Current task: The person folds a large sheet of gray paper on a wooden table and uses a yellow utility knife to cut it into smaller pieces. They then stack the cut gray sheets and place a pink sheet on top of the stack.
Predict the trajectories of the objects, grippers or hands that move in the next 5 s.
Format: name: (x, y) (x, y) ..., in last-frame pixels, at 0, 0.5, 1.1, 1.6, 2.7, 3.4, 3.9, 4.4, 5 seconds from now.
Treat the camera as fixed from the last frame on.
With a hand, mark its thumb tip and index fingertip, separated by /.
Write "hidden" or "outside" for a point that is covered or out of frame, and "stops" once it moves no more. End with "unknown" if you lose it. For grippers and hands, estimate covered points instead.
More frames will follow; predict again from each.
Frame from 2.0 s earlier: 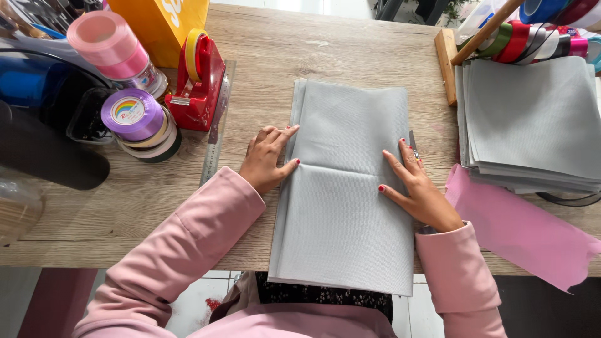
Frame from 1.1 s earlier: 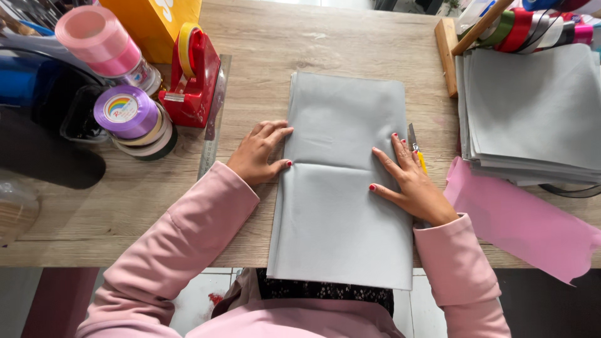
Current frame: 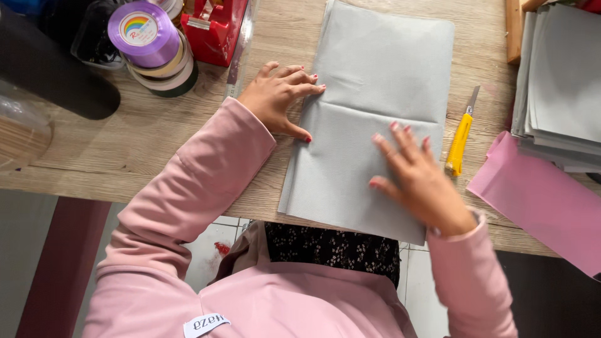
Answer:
large folded gray sheet: (371, 117) (373, 118) (375, 119) (371, 116) (333, 114) (335, 114) (332, 94) (337, 97) (335, 98)
left hand: (309, 144)/(319, 94) (311, 141)/(322, 87) (309, 138)/(323, 88) (308, 139)/(318, 88) (386, 130)/(400, 96) (384, 129)/(402, 97) (395, 127)/(396, 83) (398, 130)/(396, 96) (396, 134)/(397, 92)
right hand: (372, 181)/(375, 138) (318, 194)/(313, 193) (295, 202)/(302, 203) (389, 186)/(403, 148) (352, 176)/(372, 138) (357, 197)/(382, 155) (351, 193)/(382, 151) (353, 224)/(386, 178) (357, 242)/(385, 197)

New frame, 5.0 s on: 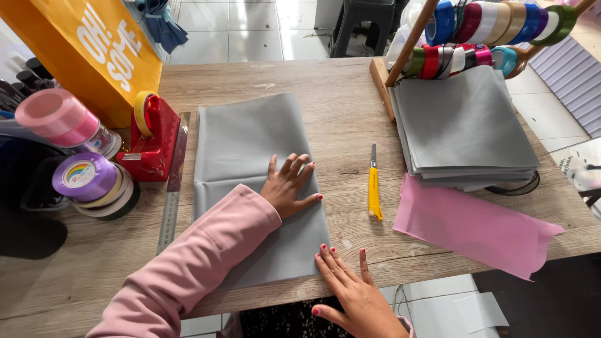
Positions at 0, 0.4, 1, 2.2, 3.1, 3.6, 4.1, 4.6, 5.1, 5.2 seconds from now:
large folded gray sheet: (257, 184) (257, 179) (249, 170) (244, 157) stops
yellow utility knife: (374, 186) (374, 186) (368, 189) (339, 244) (347, 236) (351, 236) (350, 233) (352, 229) (355, 224) (348, 220)
left hand: (320, 198)/(312, 165) (319, 190)/(311, 167) (313, 187)/(299, 152) (317, 188)/(295, 146) (317, 208)/(298, 145) stops
right hand: (311, 309)/(316, 257) (313, 306)/(318, 254) (366, 213)/(372, 188) (335, 254)/(333, 236) (345, 244)/(341, 228) (350, 244)/(345, 229) (348, 239)/(343, 226) (353, 236)/(347, 224) (355, 233)/(349, 220) (347, 227)/(341, 214)

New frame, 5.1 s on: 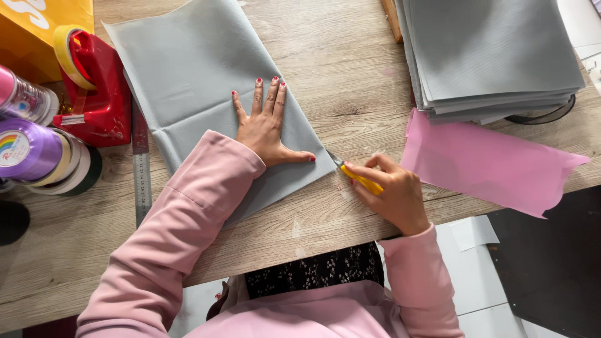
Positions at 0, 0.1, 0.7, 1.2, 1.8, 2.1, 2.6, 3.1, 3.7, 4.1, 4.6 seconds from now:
large folded gray sheet: (221, 103) (220, 104) (241, 124) (245, 128) (251, 163) (253, 165) (246, 201) (247, 201) (251, 216) (251, 219) (250, 227)
yellow utility knife: (355, 175) (347, 171) (351, 185) (346, 175) (351, 213) (342, 185) (343, 216) (332, 175) (343, 209) (334, 177) (335, 176)
left hand: (312, 161)/(283, 84) (313, 161)/(284, 84) (324, 191)/(301, 109) (328, 201)/(307, 118) (314, 203)/(317, 153) (316, 209)/(315, 136) (324, 211)/(312, 167) (308, 201)/(301, 125) (309, 202)/(312, 155) (312, 206)/(307, 127) (312, 224)/(312, 133)
right hand: (355, 184)/(348, 170) (346, 178)/(339, 165) (350, 194)/(344, 179) (342, 181)/(337, 168) (350, 221)/(344, 209) (341, 189)/(335, 176) (342, 224)/(337, 212) (331, 181)/(324, 167) (344, 218)/(337, 204) (332, 182)/(327, 166) (331, 181)/(328, 166)

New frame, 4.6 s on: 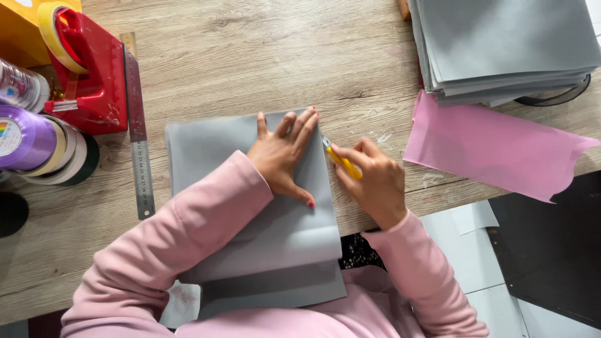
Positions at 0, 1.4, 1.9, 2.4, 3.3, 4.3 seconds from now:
large folded gray sheet: (254, 214) (258, 221) (255, 235) (256, 238) (287, 199) (369, 192)
yellow utility knife: (340, 161) (361, 144) (361, 144) (361, 144) (361, 144) hidden
left hand: (316, 210)/(315, 116) (318, 219)/(320, 133) (294, 190)/(318, 133) (291, 189)/(317, 133) (189, 180)/(201, 172) (353, 194)/(391, 174)
right hand: (335, 166)/(331, 150) (322, 214)/(336, 174) (308, 237)/(321, 183) (312, 255)/(300, 233) (356, 188)/(344, 178) (381, 197)/(417, 151)

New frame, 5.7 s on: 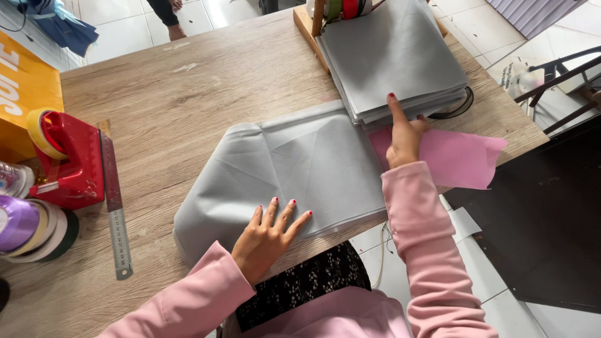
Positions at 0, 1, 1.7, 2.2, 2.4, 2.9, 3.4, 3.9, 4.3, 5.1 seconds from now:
large folded gray sheet: (286, 178) (277, 188) (180, 225) (180, 225) (180, 225) (180, 225) (180, 225) (180, 225) (307, 174) (312, 159)
stack of gray sheets: (393, 58) (380, 71) (270, 138) (265, 149) (263, 163) (254, 186) (244, 218) (228, 213) (214, 209) (230, 205)
left hand: (286, 228)/(310, 213) (290, 225)/(312, 209) (260, 170)/(263, 162) (260, 183)/(248, 163) (257, 197)/(247, 169) (239, 218)/(223, 186) (201, 219)/(206, 214) (199, 220)/(196, 211) (188, 215)/(176, 195) (199, 210)/(195, 187)
right hand: (391, 96)/(420, 116) (391, 127)/(392, 119) (305, 204)/(333, 164) (445, 153)/(411, 134) (414, 163)/(331, 136) (306, 207)/(307, 167) (318, 212)/(309, 210) (349, 178)/(369, 158) (348, 199)/(368, 196) (353, 175)/(368, 166)

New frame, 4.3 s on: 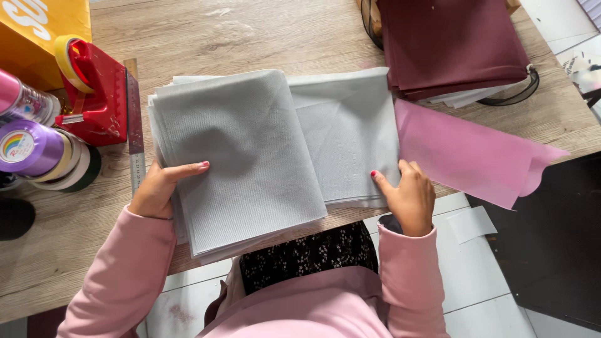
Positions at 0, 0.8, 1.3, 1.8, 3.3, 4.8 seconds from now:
large folded gray sheet: (340, 141) (360, 119) (277, 144) (272, 149) outside (400, 97)
stack of gray sheets: (237, 164) (253, 162) (264, 165) (266, 163) (487, 19) (381, 128)
left hand: (210, 166)/(200, 144) (221, 163)/(219, 139) (240, 156)/(241, 146) (246, 149)/(239, 141) (456, 15)/outside (342, 116)/(334, 117)
right hand: (375, 176)/(396, 176) (392, 149)/(411, 141) (262, 196)/(246, 179) (230, 238)/(228, 212) (547, 9)/(551, 6) (438, 113)/(429, 121)

